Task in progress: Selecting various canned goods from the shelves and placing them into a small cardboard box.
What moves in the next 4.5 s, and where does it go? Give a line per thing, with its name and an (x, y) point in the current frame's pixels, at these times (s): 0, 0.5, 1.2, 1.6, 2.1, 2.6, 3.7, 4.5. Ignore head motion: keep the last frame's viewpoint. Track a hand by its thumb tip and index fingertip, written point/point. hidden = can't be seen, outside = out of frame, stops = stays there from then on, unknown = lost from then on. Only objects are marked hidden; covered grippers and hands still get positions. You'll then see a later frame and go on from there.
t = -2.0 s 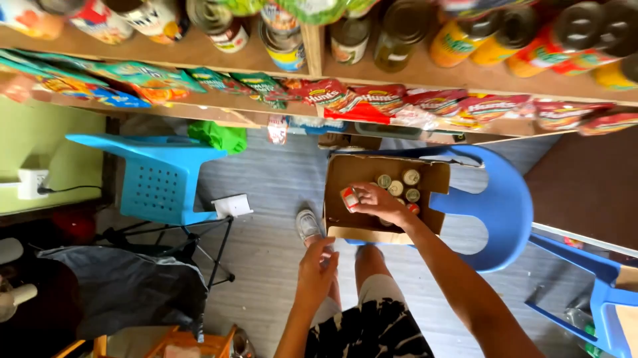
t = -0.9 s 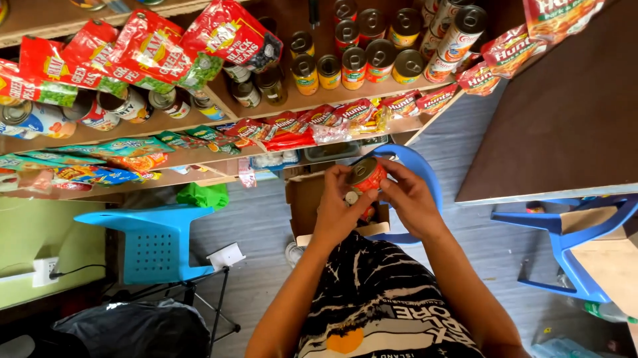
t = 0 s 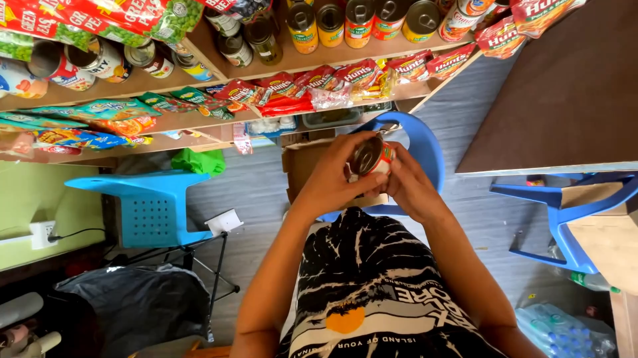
red-labeled can: (371, 158) (379, 162) (389, 24) outside outside outside stops
left hand: (382, 181)/(374, 133) (381, 186)/(381, 134) (401, 47)/outside outside outside outside (299, 230)/(300, 218) (296, 238)/(295, 227)
right hand: (398, 159)/(377, 148) (405, 143)/(366, 171) (428, 128)/(385, 138) (444, 140)/(405, 145) (439, 146)/(405, 150) (417, 148)/(390, 151) (326, 202)/(333, 184) (339, 192)/(335, 185)

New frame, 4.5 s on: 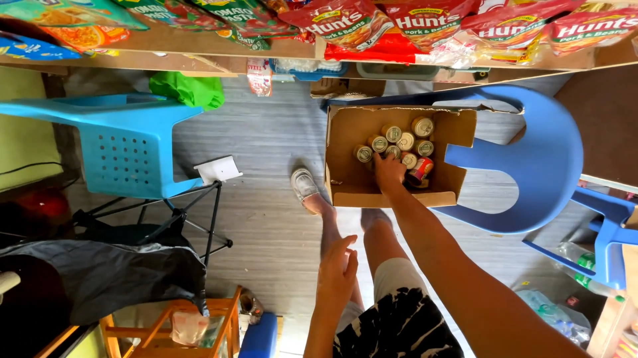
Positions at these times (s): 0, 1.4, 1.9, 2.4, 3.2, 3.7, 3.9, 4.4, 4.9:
squat yellow can: hidden (411, 178) (444, 165) (473, 164) (552, 82) outside outside outside outside
squat yellow can: hidden (551, 239) outside outside outside outside outside outside outside
left hand: (355, 252)/(355, 237) (478, 232)/(483, 208) (572, 262)/(564, 200) (629, 280)/(586, 227) outside outside outside outside outside
right hand: (383, 165)/(377, 154) (551, 266)/(552, 201) outside outside outside outside outside outside outside

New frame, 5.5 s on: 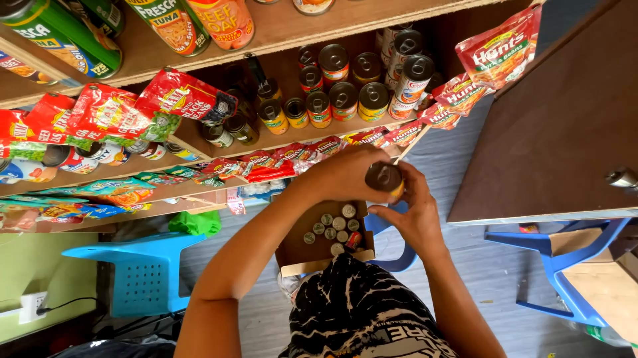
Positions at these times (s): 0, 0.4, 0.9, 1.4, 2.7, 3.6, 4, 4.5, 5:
squat yellow can: (385, 180) (365, 67) (371, 52) (368, 54) hidden hidden hidden hidden hidden
left hand: (388, 200)/(390, 172) (375, 85)/(361, 56) (377, 71)/(366, 41) (374, 68)/(361, 39) (278, 280)/(275, 270) (278, 282)/(275, 272) (280, 285)/(277, 275) (286, 280)/(282, 268) (314, 256)/(307, 222)
right hand: (371, 209)/(401, 164) (378, 215)/(396, 173) (381, 218)/(393, 181) (372, 219)/(382, 186) (316, 252)/(314, 238) (317, 239)/(310, 231) (316, 239)/(310, 232) (304, 250)/(304, 229) (311, 262)/(313, 234)

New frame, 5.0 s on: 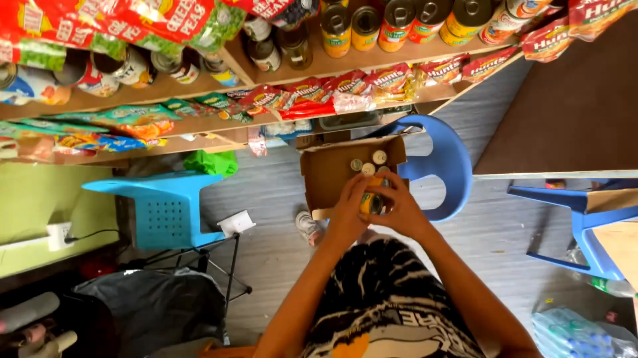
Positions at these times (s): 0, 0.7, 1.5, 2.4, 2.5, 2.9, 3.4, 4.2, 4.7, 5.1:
small yellow-orange can: (372, 204) (379, 193) outside outside outside outside outside outside hidden hidden
small yellow-orange can: (377, 182) (388, 170) (439, 179) (456, 174) (454, 177) (450, 181) (446, 180) (441, 150) (361, 3) (357, 4)
left hand: (370, 212)/(366, 175) (391, 200)/(377, 172) (368, 8)/outside outside outside outside (357, 5)/outside (424, 176)/(440, 128) (361, 26)/outside (360, 27)/outside
right hand: (367, 219)/(368, 188) (397, 185)/(395, 173) (442, 193)/(447, 166) (456, 191)/(462, 164) (454, 192)/(460, 165) (450, 198)/(454, 168) (447, 193)/(450, 166) (423, 165)/(445, 124) (437, 166)/(449, 132) (439, 170)/(450, 141)

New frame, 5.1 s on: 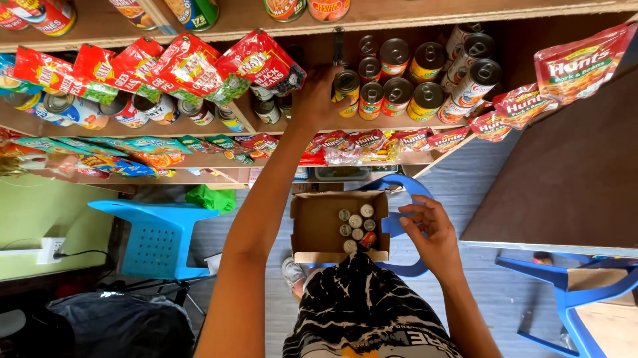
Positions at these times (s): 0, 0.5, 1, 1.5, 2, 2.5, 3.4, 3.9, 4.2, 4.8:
squat yellow can: (350, 246) (350, 246) (350, 246) (350, 249) (350, 253) (350, 256) (338, 233) (364, 211) (390, 168) (432, 93)
red-labeled can: hidden hidden hidden hidden hidden hidden (356, 230) (383, 217) (406, 216) (422, 227)
left hand: (351, 102)/(339, 68) (357, 102)/(343, 72) (325, 242)/(320, 229) (308, 266)/(303, 255) (302, 272)/(298, 261) (307, 268)/(303, 258) (345, 247)/(337, 216) (370, 234)/(365, 189) (400, 190)/(395, 144) (424, 108)/(452, 75)
right hand: (403, 221)/(413, 198) (395, 224)/(398, 209) (362, 247)/(360, 241) (351, 256)/(347, 255) (351, 257)/(351, 258) (355, 254)/(344, 242) (360, 219)/(347, 221) (401, 204)/(379, 197) (433, 208)/(412, 193) (459, 225)/(435, 207)

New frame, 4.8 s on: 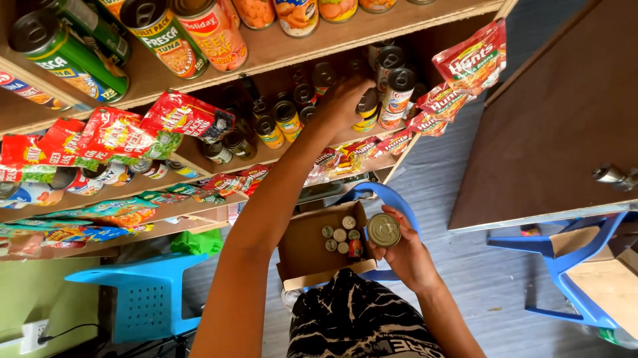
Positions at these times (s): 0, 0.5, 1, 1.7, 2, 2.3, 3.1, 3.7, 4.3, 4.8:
red-labeled can: (383, 230) (383, 214) (368, 198) (334, 99) (332, 102) (323, 111) (300, 131) stops
small yellow-orange can: (327, 232) (327, 232) (327, 232) (327, 232) (327, 232) (327, 232) (327, 232) (320, 238) (313, 240) (274, 248)
small yellow-orange can: (331, 245) (331, 245) (331, 245) (331, 245) (331, 245) (331, 245) (331, 245) (323, 252) (317, 252) (287, 269)
left hand: (358, 118)/(373, 84) (381, 139)/(378, 104) (369, 217)/(377, 180) (336, 110)/(339, 80) (338, 113)/(337, 84) (336, 122)/(328, 97) (290, 285)/(285, 274) (285, 295)/(279, 284) (287, 299)/(283, 289) (284, 262)/(270, 237)
right hand: (404, 223)/(382, 209) (404, 207)/(382, 197) (390, 192)/(370, 185) (380, 202)/(366, 192) (376, 203)/(361, 193) (368, 209)/(356, 205) (323, 267)/(327, 250) (320, 253)/(324, 232) (317, 252)/(317, 236) (290, 275)/(286, 239)

